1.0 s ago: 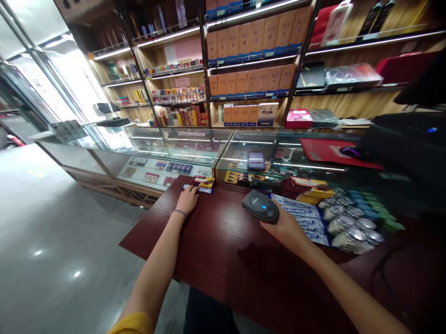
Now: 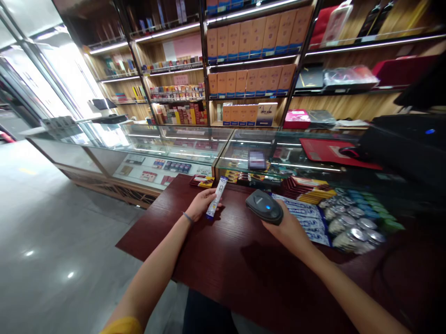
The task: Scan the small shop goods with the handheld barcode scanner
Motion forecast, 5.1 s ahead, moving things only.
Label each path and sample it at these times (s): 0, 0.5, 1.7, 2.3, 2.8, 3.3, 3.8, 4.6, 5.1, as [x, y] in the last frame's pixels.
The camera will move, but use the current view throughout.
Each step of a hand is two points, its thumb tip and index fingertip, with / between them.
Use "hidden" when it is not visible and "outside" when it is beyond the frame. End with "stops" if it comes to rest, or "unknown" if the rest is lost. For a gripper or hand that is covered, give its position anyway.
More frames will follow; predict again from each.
dark gray handheld barcode scanner: [265, 207] [258, 215] [375, 207] [407, 209] [371, 208] [301, 212] [287, 219] [281, 223] [275, 230]
blue and white stick packet: [217, 198] [220, 200] [306, 201] [322, 208] [306, 203] hidden hidden hidden hidden
red and yellow flat packet: [203, 179] [203, 179] [203, 179] [203, 179] [203, 179] [204, 180] [205, 181] [230, 191] [226, 190]
left hand: [218, 194]/[218, 191] [222, 197]/[222, 194] [281, 201]/[285, 197] [298, 206]/[302, 205] [248, 193]/[252, 190] [203, 190]/[207, 180] [204, 190]/[209, 185] [227, 191]/[225, 189] [224, 192]/[226, 186]
right hand: [262, 219]/[265, 206] [261, 228]/[261, 216] [359, 218]/[359, 213] [385, 220]/[388, 223] [350, 214]/[351, 215] [291, 221]/[295, 207] [281, 229]/[283, 218] [280, 235]/[284, 215] [274, 242]/[275, 230]

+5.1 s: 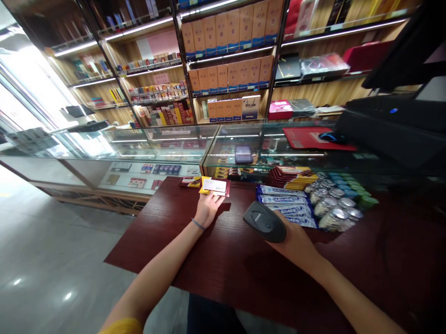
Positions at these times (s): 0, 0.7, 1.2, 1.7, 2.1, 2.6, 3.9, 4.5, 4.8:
dark gray handheld barcode scanner: [265, 221] [301, 195] [382, 184] [416, 185] [412, 186] [375, 188] [267, 212] [269, 213] [264, 212]
red and yellow flat packet: [215, 187] [223, 188] [257, 164] [301, 169] [301, 169] [293, 167] stops
red and yellow flat packet: [192, 181] [192, 181] [192, 181] [192, 181] [192, 181] [192, 181] [196, 183] [206, 188] [219, 189]
left hand: [214, 190]/[215, 183] [221, 189]/[219, 184] [262, 167]/[263, 165] [300, 174]/[305, 171] [307, 176]/[309, 173] [283, 185]/[293, 174] [199, 189]/[199, 183] [200, 184]/[202, 185] [218, 190]/[218, 189]
right hand: [264, 233]/[264, 220] [296, 208]/[299, 192] [361, 194]/[362, 191] [390, 194]/[392, 196] [388, 194]/[386, 191] [352, 194]/[354, 205] [264, 222]/[264, 209] [269, 222]/[270, 208] [267, 223]/[268, 208]

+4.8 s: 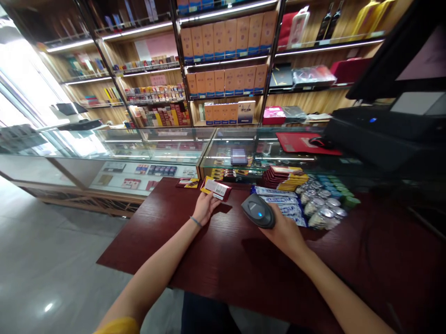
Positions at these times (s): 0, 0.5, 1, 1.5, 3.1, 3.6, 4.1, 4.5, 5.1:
dark gray handheld barcode scanner: [258, 212] [254, 217] [277, 198] [339, 186] [345, 188] [279, 196] [265, 202] [273, 201] [276, 201]
red and yellow flat packet: [215, 189] [214, 190] [220, 190] [237, 178] [286, 168] stops
red and yellow flat packet: [187, 183] [187, 183] [187, 183] [187, 183] [187, 183] [188, 183] [192, 186] [219, 198] [222, 195]
left hand: [214, 190]/[214, 190] [216, 194]/[214, 186] [220, 193]/[217, 189] [243, 177]/[239, 174] [263, 182]/[270, 172] [201, 189]/[206, 183] [199, 194]/[198, 186] [219, 205]/[223, 197] [218, 201]/[222, 196]
right hand: [261, 222]/[261, 207] [258, 228]/[257, 218] [276, 211]/[280, 198] [330, 196]/[331, 191] [333, 195]/[336, 210] [272, 206]/[273, 211] [261, 212]/[260, 203] [266, 211]/[265, 210] [268, 211]/[269, 211]

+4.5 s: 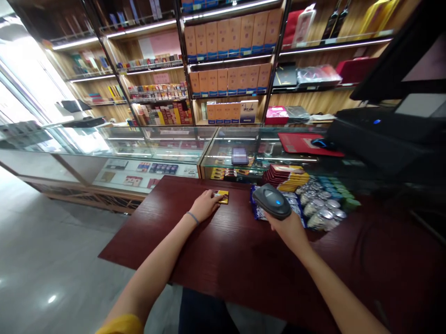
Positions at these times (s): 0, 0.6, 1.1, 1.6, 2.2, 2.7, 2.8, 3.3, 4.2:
dark gray handheld barcode scanner: [272, 201] [275, 202] [271, 206] [254, 217] [278, 202] [340, 190] [351, 189] [390, 193] [378, 191]
red and yellow flat packet: [219, 197] [222, 194] [215, 185] [217, 187] [222, 187] [248, 164] [259, 161] [300, 167] [300, 167]
left hand: [218, 204]/[223, 196] [217, 200]/[222, 195] [211, 186]/[212, 187] [218, 192]/[218, 187] [220, 190]/[217, 189] [249, 167]/[246, 161] [258, 163]/[257, 157] [297, 172]/[307, 169] [271, 191]/[279, 181]
right hand: [264, 211]/[264, 210] [267, 211]/[268, 211] [265, 216]/[265, 203] [256, 227]/[256, 216] [277, 213]/[280, 202] [330, 198]/[334, 190] [336, 197]/[339, 189] [367, 198]/[370, 195] [355, 197]/[358, 198]

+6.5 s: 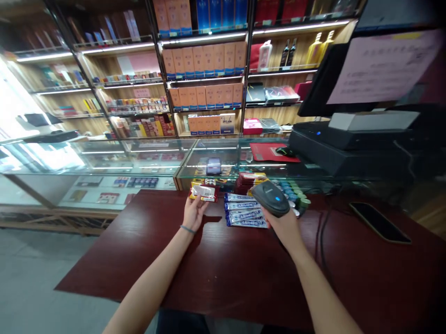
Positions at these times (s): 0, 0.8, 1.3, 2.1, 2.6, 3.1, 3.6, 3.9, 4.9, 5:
dark gray handheld barcode scanner: [271, 199] [231, 218] [239, 213] [244, 212] [246, 210] [255, 205] [288, 194] [306, 192] [289, 194] [275, 195]
red and yellow flat packet: [253, 175] [253, 175] [253, 175] [253, 175] [253, 175] [253, 175] [253, 175] [254, 176] [223, 181] [214, 185]
red and yellow flat packet: [203, 192] [199, 197] [186, 186] [167, 196] [166, 193] stops
left hand: [200, 194]/[197, 193] [196, 199]/[194, 198] [183, 190]/[182, 187] [168, 200]/[173, 195] [169, 198]/[172, 194] [171, 197]/[173, 192] [219, 184]/[224, 178] [257, 186]/[265, 177] [222, 186]/[217, 183] [213, 188]/[207, 186]
right hand: [261, 206]/[265, 209] [232, 230]/[230, 215] [237, 223]/[240, 213] [239, 219]/[244, 211] [240, 219]/[247, 211] [247, 213]/[253, 206] [276, 201]/[281, 208] [293, 199]/[299, 207] [275, 200]/[280, 212] [264, 203]/[268, 213]

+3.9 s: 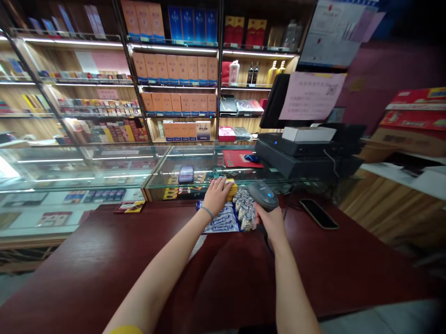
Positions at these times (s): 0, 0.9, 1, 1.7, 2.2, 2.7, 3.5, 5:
dark gray handheld barcode scanner: [263, 196] [249, 198] [238, 200] [198, 227] [198, 227] [195, 225] [190, 225] [221, 180]
red and yellow flat packet: [224, 183] [195, 190] [186, 194] [166, 206] [166, 206] [151, 202] [134, 205] [137, 202]
left hand: [225, 192]/[233, 183] [191, 195]/[187, 192] [183, 197]/[177, 196] [162, 210]/[157, 213] [162, 210]/[157, 212] [146, 206]/[141, 210] [133, 213]/[137, 211] [140, 206]/[142, 200]
right hand: [253, 202]/[258, 209] [238, 205]/[243, 216] [229, 209]/[233, 217] [199, 239]/[200, 222] [199, 239]/[199, 225] [196, 237]/[197, 225] [192, 236]/[193, 223] [216, 191]/[218, 184]

